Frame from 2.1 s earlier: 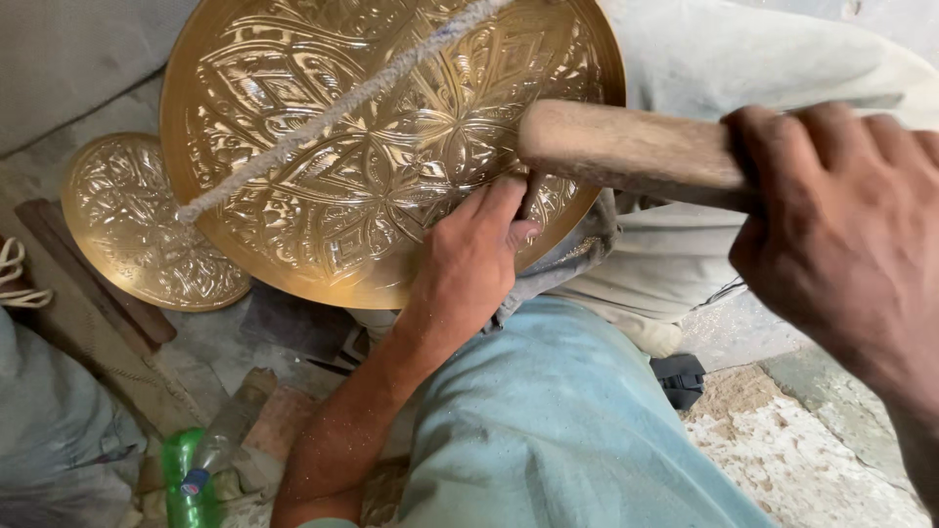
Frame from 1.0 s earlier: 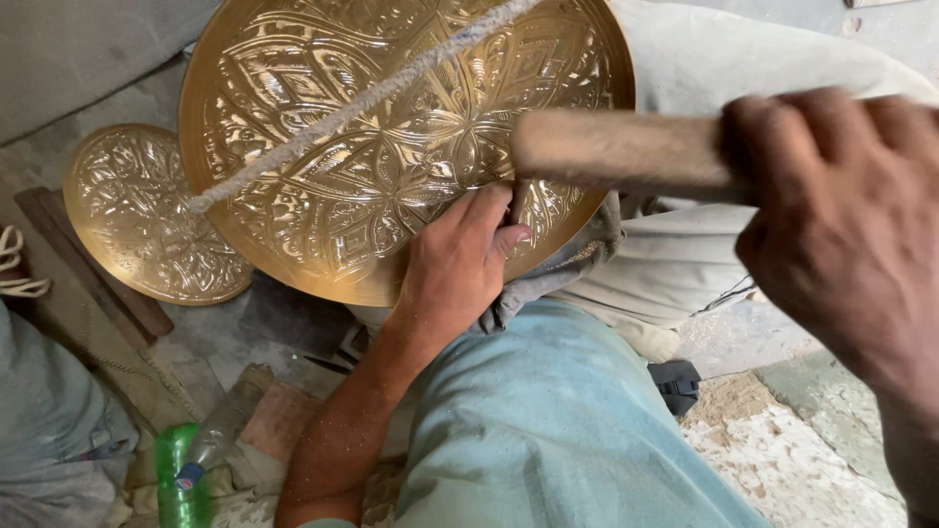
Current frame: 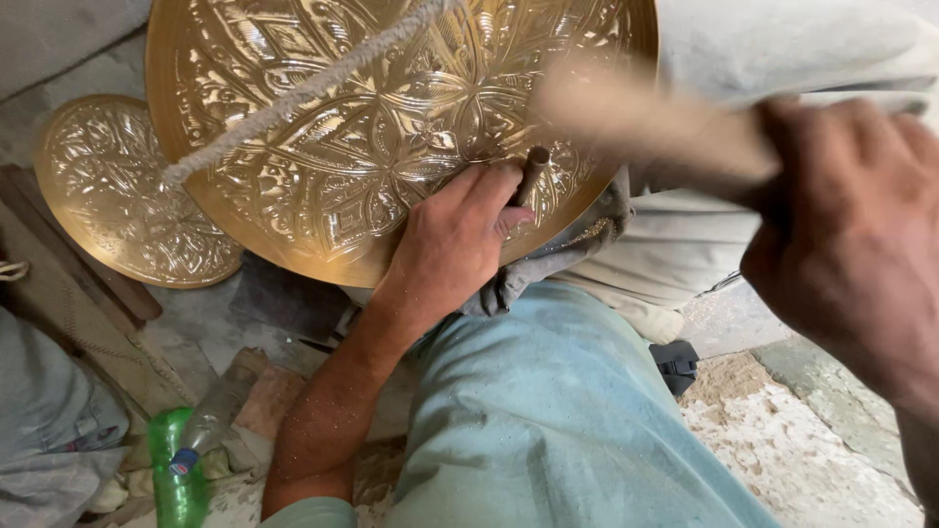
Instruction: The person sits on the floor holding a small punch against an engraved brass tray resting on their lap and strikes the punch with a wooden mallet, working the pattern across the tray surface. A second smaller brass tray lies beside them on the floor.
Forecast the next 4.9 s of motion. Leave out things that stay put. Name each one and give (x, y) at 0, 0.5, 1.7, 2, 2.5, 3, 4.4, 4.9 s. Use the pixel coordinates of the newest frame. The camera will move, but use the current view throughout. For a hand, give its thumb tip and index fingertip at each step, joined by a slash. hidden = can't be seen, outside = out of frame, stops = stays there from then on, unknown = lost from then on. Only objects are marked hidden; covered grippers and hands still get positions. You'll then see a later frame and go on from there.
wooden mallet: (726, 151) (738, 184) (680, 128) (736, 103) (734, 101) (698, 179) (789, 201) (764, 194)
small metal punch: (528, 182) (534, 183) (490, 188) (491, 180) (491, 184) (493, 198) (238, 311) (449, 169)
left hand: (532, 210)/(519, 177) (531, 215)/(530, 174) (510, 202)/(488, 173) (511, 202)/(491, 170) (510, 204)/(490, 171) (505, 211)/(487, 185) (287, 296)/(237, 282) (473, 187)/(446, 142)
right hand: (787, 184)/(786, 105) (780, 241)/(797, 157) (756, 129)/(745, 82) (725, 160)/(755, 56) (751, 156)/(778, 58) (762, 195)/(766, 116) (726, 224)/(760, 201) (696, 243)/(741, 211)

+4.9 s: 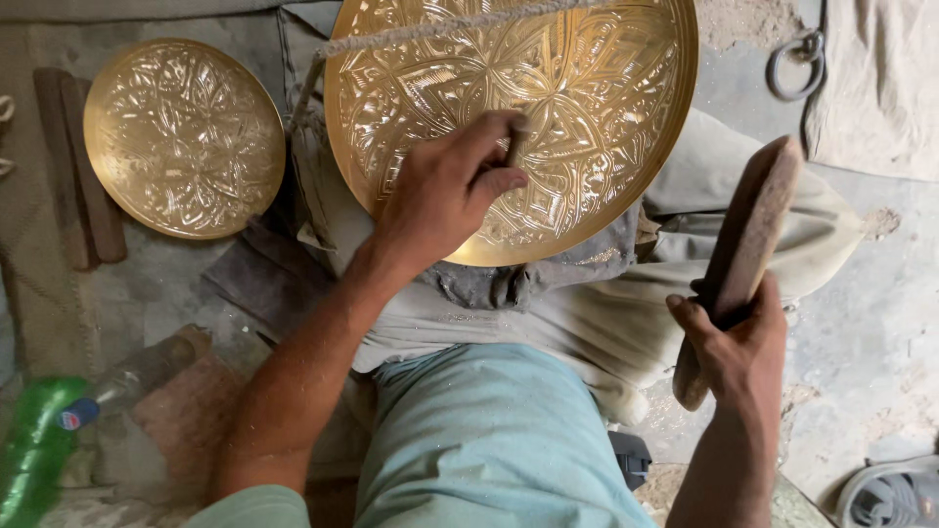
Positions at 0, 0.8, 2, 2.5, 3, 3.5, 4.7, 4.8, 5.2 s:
wooden mallet: (738, 268) (741, 180) (730, 109) (757, 181) (739, 178) (766, 178) (760, 184) (691, 199) (718, 198)
small metal punch: (514, 150) (544, 162) (495, 158) (533, 165) (535, 171) (541, 176) (547, 183) stops
left hand: (527, 172)/(520, 125) (533, 170)/(556, 150) (517, 174)/(493, 149) (531, 192)/(538, 150) (540, 199)/(544, 152) (535, 201)/(547, 160) (535, 201)/(552, 170) stops
right hand: (679, 300)/(717, 283) (724, 214)/(741, 151) (738, 188)/(736, 112) (734, 216)/(723, 148) (731, 220)/(744, 160) (707, 220)/(697, 195) (693, 218)/(715, 173) (718, 213)/(714, 181) (711, 222)/(726, 196)

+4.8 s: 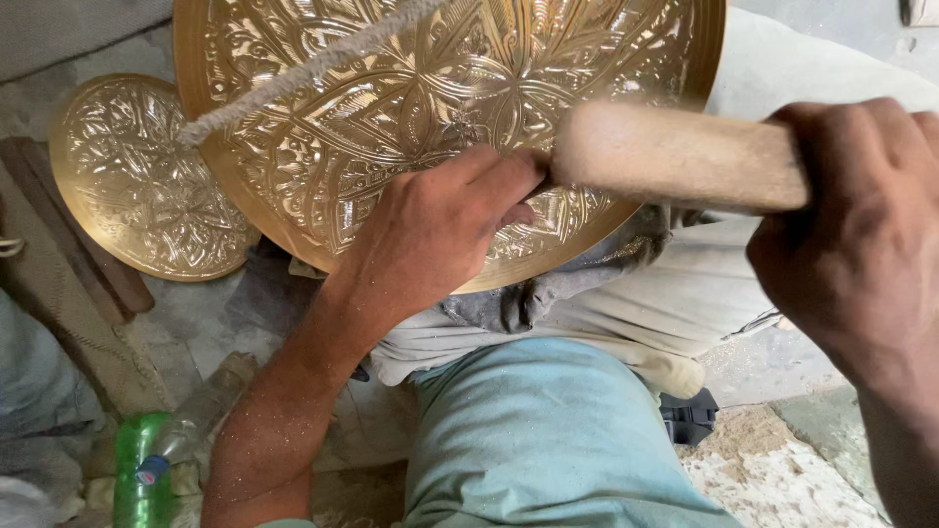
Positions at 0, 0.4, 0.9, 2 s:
wooden mallet: (741, 161) (780, 153) (757, 168) (731, 181)
right hand: (781, 174)/(774, 134) (772, 186)/(792, 151) (791, 209)/(793, 178) (753, 212)/(775, 161)

